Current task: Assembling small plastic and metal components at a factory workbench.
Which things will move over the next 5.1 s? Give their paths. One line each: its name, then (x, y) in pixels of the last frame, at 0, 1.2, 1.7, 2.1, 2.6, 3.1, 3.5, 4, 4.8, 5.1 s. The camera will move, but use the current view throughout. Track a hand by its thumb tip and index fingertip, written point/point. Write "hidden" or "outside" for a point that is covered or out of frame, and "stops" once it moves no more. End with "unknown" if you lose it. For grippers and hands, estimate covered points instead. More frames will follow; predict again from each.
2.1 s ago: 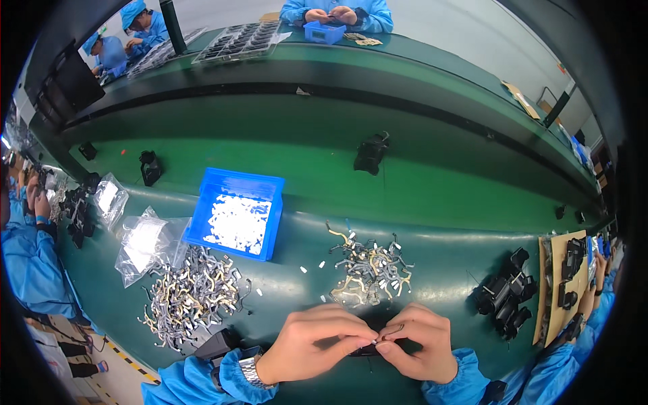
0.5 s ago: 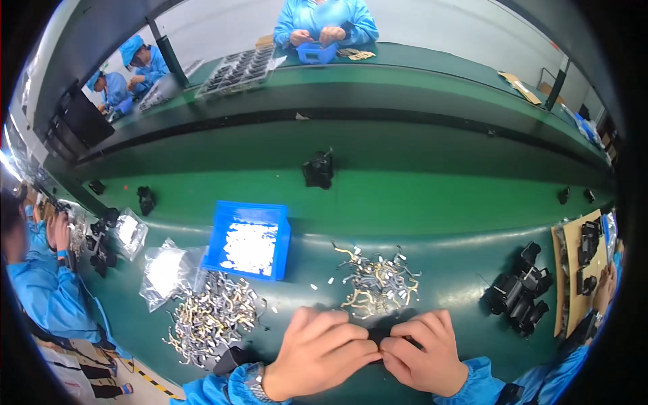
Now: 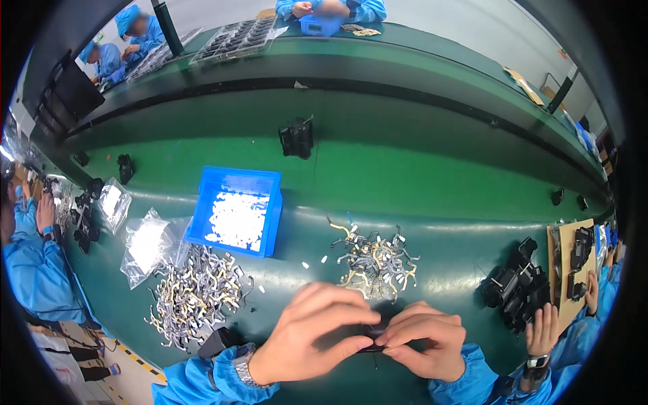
small bent beige lever: hidden (375, 356) (373, 354) (366, 348) (365, 337) stops
left hand: (366, 343)/(369, 328) (360, 360)/(385, 319) (358, 359)/(384, 318) (358, 357)/(383, 317) (349, 346)/(351, 338) (342, 339)/(348, 332) (341, 338)/(353, 328) (343, 336)/(355, 327) (350, 333)/(351, 329) (353, 332)/(358, 324)
right hand: (378, 351)/(387, 342) (389, 371)/(382, 368) (389, 366)/(377, 366) (376, 359)/(372, 353) (369, 362)/(373, 337) (359, 355)/(365, 317) (361, 353)/(370, 314) (363, 355)/(369, 317) (365, 354)/(370, 320) (369, 357)/(378, 326)

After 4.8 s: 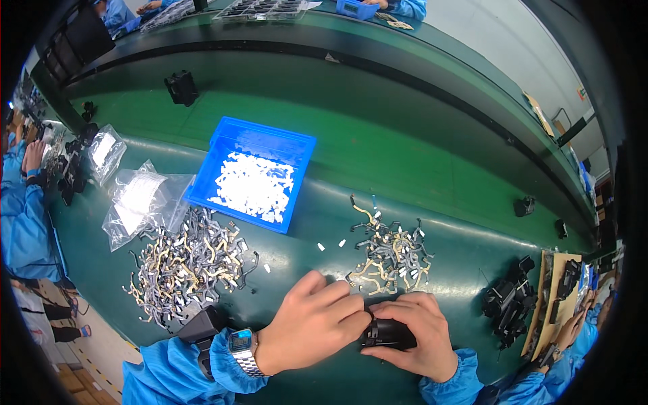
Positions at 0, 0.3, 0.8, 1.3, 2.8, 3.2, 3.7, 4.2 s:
black plastic housing: (389, 332) (392, 333) (394, 339) (394, 332) (394, 327) (454, 226) (401, 135) (401, 135)
left hand: (353, 327)/(357, 322) (359, 326)/(367, 319) (363, 350)/(376, 332) (364, 343)/(372, 330) (374, 333)/(375, 325) (361, 322)/(375, 304) (354, 314)/(358, 295) (358, 310)/(364, 298)
right hand: (365, 350)/(379, 315) (368, 353)/(385, 322) (366, 360)/(382, 330) (372, 357)/(382, 341) (387, 352)/(394, 325) (408, 252)/(433, 196) (438, 235)/(458, 182) (475, 322)/(487, 280)

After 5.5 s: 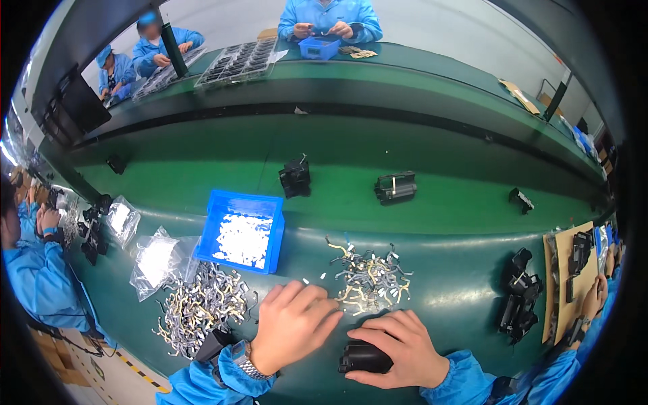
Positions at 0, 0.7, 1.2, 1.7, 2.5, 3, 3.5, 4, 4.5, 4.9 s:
small bent beige lever: hidden (390, 327) (385, 334) (388, 330) (386, 341) (385, 348) (371, 374) (369, 371) (370, 368) (366, 366)
left hand: (335, 315)/(334, 308) (362, 333)/(361, 324) (363, 339)/(365, 331) (283, 287)/(286, 288) (363, 348)/(364, 339) (346, 379)/(362, 347) (353, 373)/(373, 340) unknown
right hand: (348, 371)/(353, 337) (369, 341)/(378, 336) (375, 338)/(377, 335) (381, 339)/(383, 338) (373, 352)/(380, 346) (399, 367)/(401, 363) (394, 385)/(387, 384) (387, 382)/(383, 380) (384, 381)/(384, 378) (377, 379)/(367, 376)

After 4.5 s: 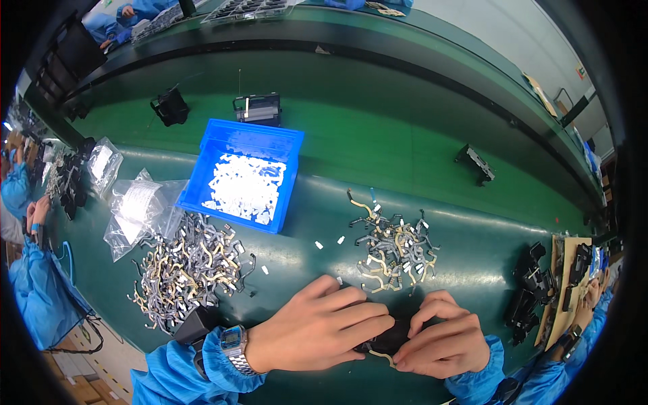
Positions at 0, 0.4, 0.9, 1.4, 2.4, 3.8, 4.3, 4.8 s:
black plastic housing: (388, 337) (389, 335) (392, 329) (394, 329) (401, 334) (403, 335) (399, 320) (385, 310)
small bent beige lever: (382, 355) (375, 351) (379, 336) hidden hidden hidden hidden hidden
left hand: (361, 358)/(389, 321) (369, 354)/(391, 321) (364, 347)/(374, 327) (362, 330)/(369, 325) (357, 330)/(365, 324) (362, 349)/(375, 338) (369, 348)/(379, 338) (377, 342)/(383, 330)
right hand: (396, 371)/(397, 368) (385, 366)/(378, 365) (386, 352)/(388, 344) (380, 354)/(386, 340) (377, 348)/(383, 306) (375, 362)/(381, 326) (387, 352)/(387, 344) (389, 347)/(393, 340)

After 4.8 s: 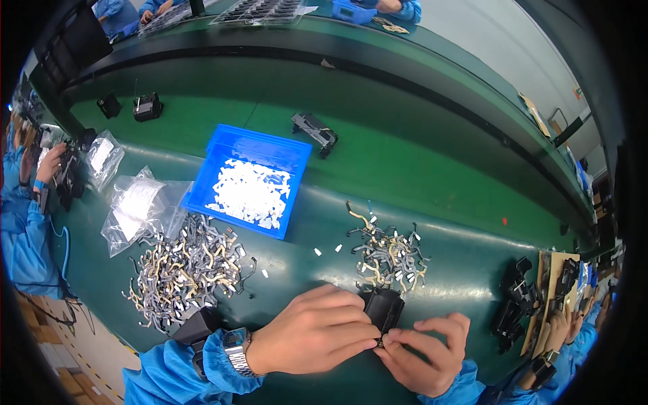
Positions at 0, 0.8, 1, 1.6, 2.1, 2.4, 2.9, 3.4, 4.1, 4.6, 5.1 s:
black plastic housing: (382, 312) (493, 156) (460, 158) (272, 94) stops
black plastic housing: hidden hidden hidden (509, 283) (400, 331) (368, 329) (354, 361) (365, 337) (377, 337) (378, 339) (373, 342)
small bent beige lever: hidden hidden hidden hidden hidden hidden hidden hidden (410, 270) (420, 268) (386, 321)
left hand: (370, 345)/(376, 334) (358, 344)/(370, 313) (359, 348)/(369, 326) (357, 340)/(363, 327) (363, 336)/(375, 312) (363, 330)/(371, 300) (348, 299)/(351, 288) (356, 320)/(368, 313) (378, 327)/(357, 309) (378, 326)/(368, 315) (378, 336)/(380, 325)
right hand: (380, 351)/(385, 344) (411, 194)/(438, 165) (399, 177)/(429, 155) (507, 292)/(515, 273) (424, 348)/(421, 342) (357, 358)/(358, 350) (352, 354)/(355, 318) (417, 280)/(423, 268) (406, 281)/(412, 269) (422, 279)/(423, 276) (389, 324)/(395, 312)

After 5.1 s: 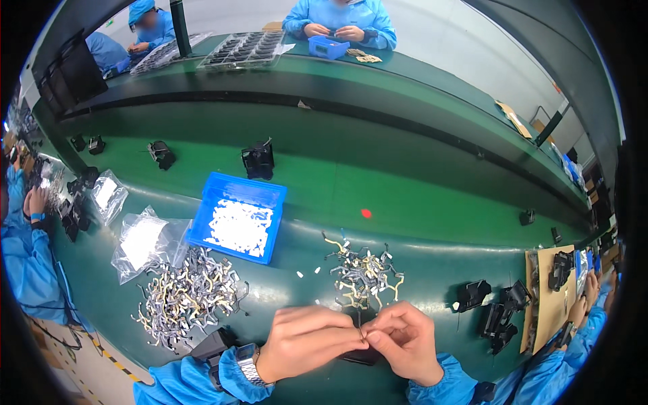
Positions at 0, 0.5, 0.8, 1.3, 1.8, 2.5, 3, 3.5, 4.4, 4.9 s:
black plastic housing: (358, 353) (358, 353) (358, 353) (358, 353) (363, 353) (360, 348) (363, 349) (366, 344) stops
small bent beige lever: (366, 330) (368, 323) (369, 322) (382, 314) (372, 340) (354, 375) (354, 368) (355, 363) (351, 358) (354, 342)
left hand: (358, 343)/(358, 332) (343, 339)/(357, 327) (349, 333)/(353, 324) (235, 248)/(252, 235) (335, 343)/(345, 335) (340, 367)/(362, 331) (340, 365)/(365, 331) (343, 365)/(365, 328) (349, 366)/(369, 328) (341, 353)/(341, 345)
right hand: (370, 333)/(375, 323) (369, 330)/(371, 326) (363, 331)/(366, 325) (377, 331)/(386, 329) (350, 358)/(355, 346) (383, 383)/(371, 382) (380, 377)/(369, 375) (370, 379)/(361, 374) (359, 370)/(351, 368) (360, 362)/(359, 354)

